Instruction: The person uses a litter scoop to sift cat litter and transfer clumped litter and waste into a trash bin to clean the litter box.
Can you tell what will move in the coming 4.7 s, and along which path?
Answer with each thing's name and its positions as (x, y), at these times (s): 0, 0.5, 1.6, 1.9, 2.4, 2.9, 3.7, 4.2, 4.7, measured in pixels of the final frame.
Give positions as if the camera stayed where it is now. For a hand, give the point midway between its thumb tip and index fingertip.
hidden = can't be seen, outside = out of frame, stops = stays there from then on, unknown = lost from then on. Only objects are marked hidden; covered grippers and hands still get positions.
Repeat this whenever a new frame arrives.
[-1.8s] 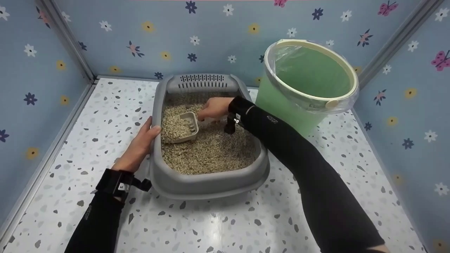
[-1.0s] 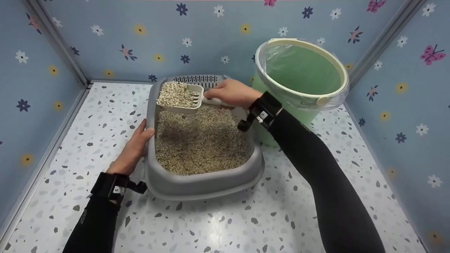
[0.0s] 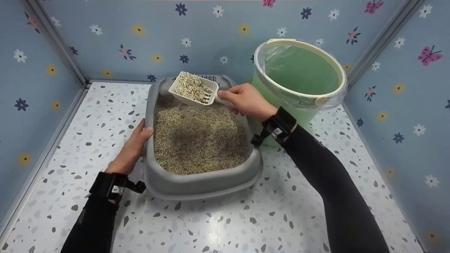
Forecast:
white slotted litter scoop: (204, 93) (204, 92) (210, 83) (210, 82) (211, 82) (213, 92) hidden hidden (228, 118)

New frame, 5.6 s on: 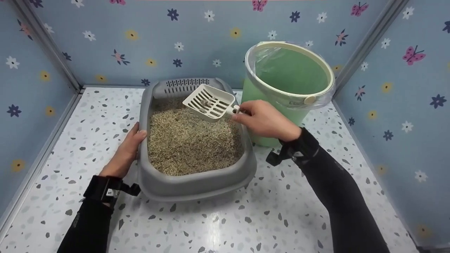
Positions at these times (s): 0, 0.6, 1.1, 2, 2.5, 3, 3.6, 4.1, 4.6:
white slotted litter scoop: (221, 106) (256, 71) (294, 59) (296, 71) (296, 68) (262, 65) (205, 116) (199, 122) (194, 128)
right hand: (230, 117) (265, 86) (295, 69) (307, 75) (305, 74) (273, 74) (215, 117) unknown

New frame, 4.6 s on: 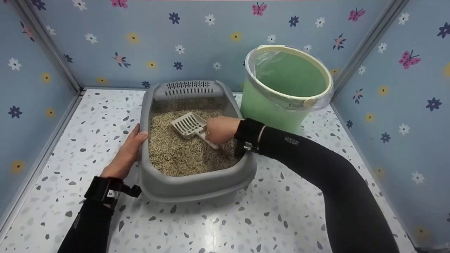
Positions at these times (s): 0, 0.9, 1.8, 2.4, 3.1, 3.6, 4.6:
gray plastic litter box: (197, 142) (197, 142) (197, 141) (195, 141) (181, 140) (172, 140) (171, 140)
left hand: (137, 125) (137, 124) (136, 145) (147, 153) (112, 154) (100, 135) (103, 145)
right hand: (206, 135) (204, 106) (243, 139) (240, 141) (232, 136) (219, 149) (237, 140)

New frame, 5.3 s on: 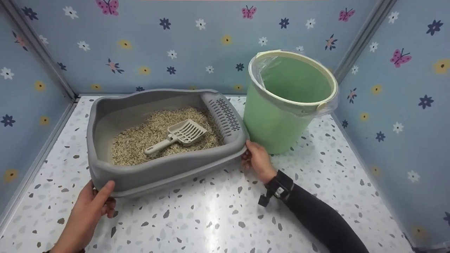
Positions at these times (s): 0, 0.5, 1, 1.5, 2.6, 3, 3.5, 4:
gray plastic litter box: (166, 142) (166, 132) (167, 131) (168, 135) (178, 137) (178, 137) (183, 132) (187, 130)
left hand: (108, 177) (97, 158) (115, 157) (111, 133) (122, 129) (129, 149) (131, 138) (136, 130)
right hand: (241, 143) (231, 164) (234, 140) (221, 171) (229, 168) (239, 149) (237, 155) (236, 162)

